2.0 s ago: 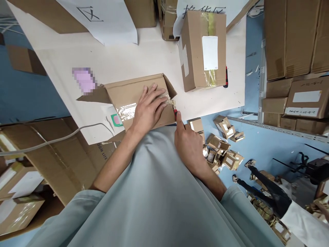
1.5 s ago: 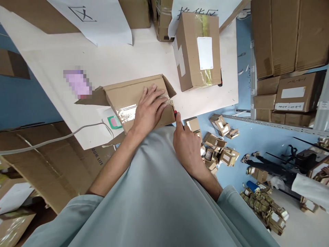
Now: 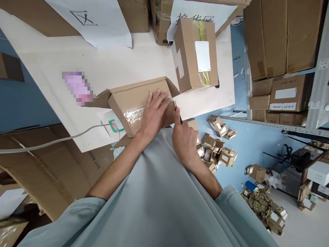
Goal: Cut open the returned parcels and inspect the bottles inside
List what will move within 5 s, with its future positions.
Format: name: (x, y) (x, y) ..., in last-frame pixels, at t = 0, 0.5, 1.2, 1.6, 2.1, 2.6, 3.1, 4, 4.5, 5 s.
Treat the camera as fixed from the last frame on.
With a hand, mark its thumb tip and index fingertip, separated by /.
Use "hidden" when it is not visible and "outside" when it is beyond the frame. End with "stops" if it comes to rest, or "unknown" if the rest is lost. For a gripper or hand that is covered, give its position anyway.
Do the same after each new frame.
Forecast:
taped brown cardboard parcel with loose flaps: (141, 105) (143, 109) (143, 107) (143, 109) (140, 108) (139, 104) (147, 106) (146, 77) (158, 81) (144, 92)
red and black utility knife: (176, 109) (178, 111) (189, 104) (181, 115) stops
left hand: (169, 106)/(173, 100) (169, 109)/(174, 104) (163, 106)/(165, 96) (82, 114)/(72, 100) (78, 124)/(85, 121) (114, 121)/(117, 123) (112, 106)/(114, 107) (105, 81)/(109, 83) (116, 77)/(122, 76) (130, 84)/(126, 76)
right hand: (179, 127)/(178, 108) (182, 127)/(180, 109) (193, 114)/(192, 103) (192, 105)/(192, 99) (165, 97)/(172, 86) (166, 95)/(173, 83) (168, 97)/(171, 88) (179, 70)/(176, 70) (187, 83)/(184, 81) (178, 92)/(177, 91)

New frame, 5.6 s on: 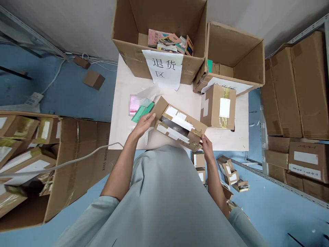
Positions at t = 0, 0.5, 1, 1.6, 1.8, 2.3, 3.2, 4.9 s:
taped brown cardboard parcel with loose flaps: (179, 126) (179, 100) (180, 99) (180, 99) (180, 99) (180, 99) (175, 99) (176, 100)
white packing sheet: (154, 139) (154, 139) (154, 139) (124, 133) (132, 133) (148, 130) (198, 94) (171, 106)
left hand: (158, 113)/(158, 115) (152, 89)/(155, 89) (124, 110)/(126, 109) (142, 142)/(129, 129) (144, 142)/(141, 129) (153, 135)/(158, 129) (179, 101)/(185, 85) (158, 96)/(149, 88)
right hand: (202, 135)/(197, 134) (207, 94)/(200, 99) (178, 119)/(177, 118) (145, 137)/(149, 119) (147, 138)/(147, 128) (159, 134)/(158, 128) (196, 98)/(195, 91) (176, 117)/(176, 113)

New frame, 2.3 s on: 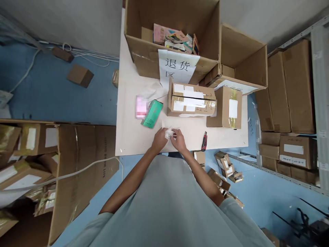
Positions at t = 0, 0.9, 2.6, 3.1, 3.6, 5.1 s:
white packing sheet: (168, 133) (221, 97) (183, 106) (183, 106) hidden hidden
white packing sheet: (156, 91) hidden (160, 91) (155, 84) (190, 104) hidden
left hand: (165, 137)/(169, 130) (195, 102)/(201, 86) (166, 96)/(155, 88) (148, 84)/(151, 80) (188, 102)/(193, 99) (159, 127)/(152, 123)
right hand: (171, 136)/(169, 129) (211, 100)/(209, 92) (194, 119)/(192, 114) (200, 122)/(197, 116) (204, 123)/(199, 119) (190, 131)/(187, 125)

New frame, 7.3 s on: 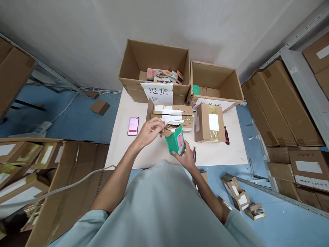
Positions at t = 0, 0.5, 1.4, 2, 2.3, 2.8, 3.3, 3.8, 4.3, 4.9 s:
green product box with pink picture: (175, 140) (169, 143) (168, 153) (175, 145) (175, 154) stops
cream white bottle: hidden hidden (155, 134) (150, 124) (160, 129) (167, 136) (170, 137) (168, 136) (167, 141) (167, 139)
left hand: (165, 125)/(163, 133) (162, 133)/(164, 130) (148, 131)/(152, 124) (142, 111)/(144, 102) (154, 114)/(155, 108) (155, 116)/(162, 118) (159, 122)/(163, 119) (163, 121)/(162, 119) (154, 123)/(160, 123) (158, 128)/(159, 121)
right hand: (173, 153)/(180, 139) (170, 156)/(175, 141) (174, 164)/(174, 149) (180, 152)/(184, 144) (167, 146)/(176, 132) (170, 148)/(169, 142) (180, 145)/(166, 149) (167, 153)/(177, 140) (180, 146)/(169, 150) (181, 145)/(167, 151)

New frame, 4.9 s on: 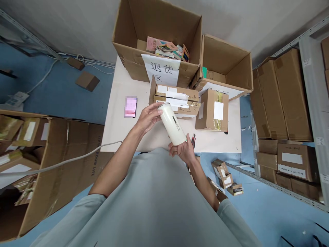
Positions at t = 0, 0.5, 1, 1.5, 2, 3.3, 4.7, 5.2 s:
green product box with pink picture: (181, 140) (181, 140) (178, 134) (176, 130) (172, 128) (172, 135) (173, 137) (173, 137)
cream white bottle: (172, 124) (172, 123) (175, 128) (158, 124) (149, 124) (167, 126) hidden hidden
left hand: (164, 111)/(163, 104) (165, 108)/(164, 105) (166, 110)/(165, 109) (146, 110)/(146, 107) (134, 114)/(133, 113) (167, 121)/(163, 115) (167, 137)/(170, 133) (162, 127)/(157, 125)
right hand: (187, 132)/(170, 137) (172, 139)/(179, 130) (184, 135)/(175, 139) (176, 134)/(178, 130) (176, 137)/(178, 124) (175, 143)/(176, 128) (174, 145)/(176, 131) (175, 146)/(177, 132)

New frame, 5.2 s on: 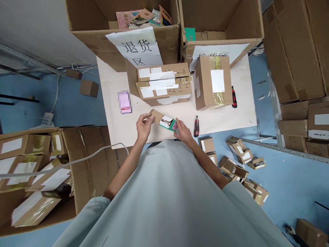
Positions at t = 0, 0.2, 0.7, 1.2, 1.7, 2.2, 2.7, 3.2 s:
green product box with pink picture: (169, 123) (168, 123) (166, 123) (170, 120) (175, 105) (194, 76) (215, 32) outside
left hand: (153, 115)/(150, 115) (161, 119)/(158, 117) (160, 119)/(162, 119) (169, 126)/(170, 119) (163, 79)/(166, 83) (183, 56)/(177, 57) (202, 32)/(191, 17) (199, 28)/(199, 22)
right hand: (176, 132)/(175, 117) (174, 131)/(173, 117) (171, 130)/(170, 116) (173, 128)/(175, 115) (182, 113)/(177, 113) unknown

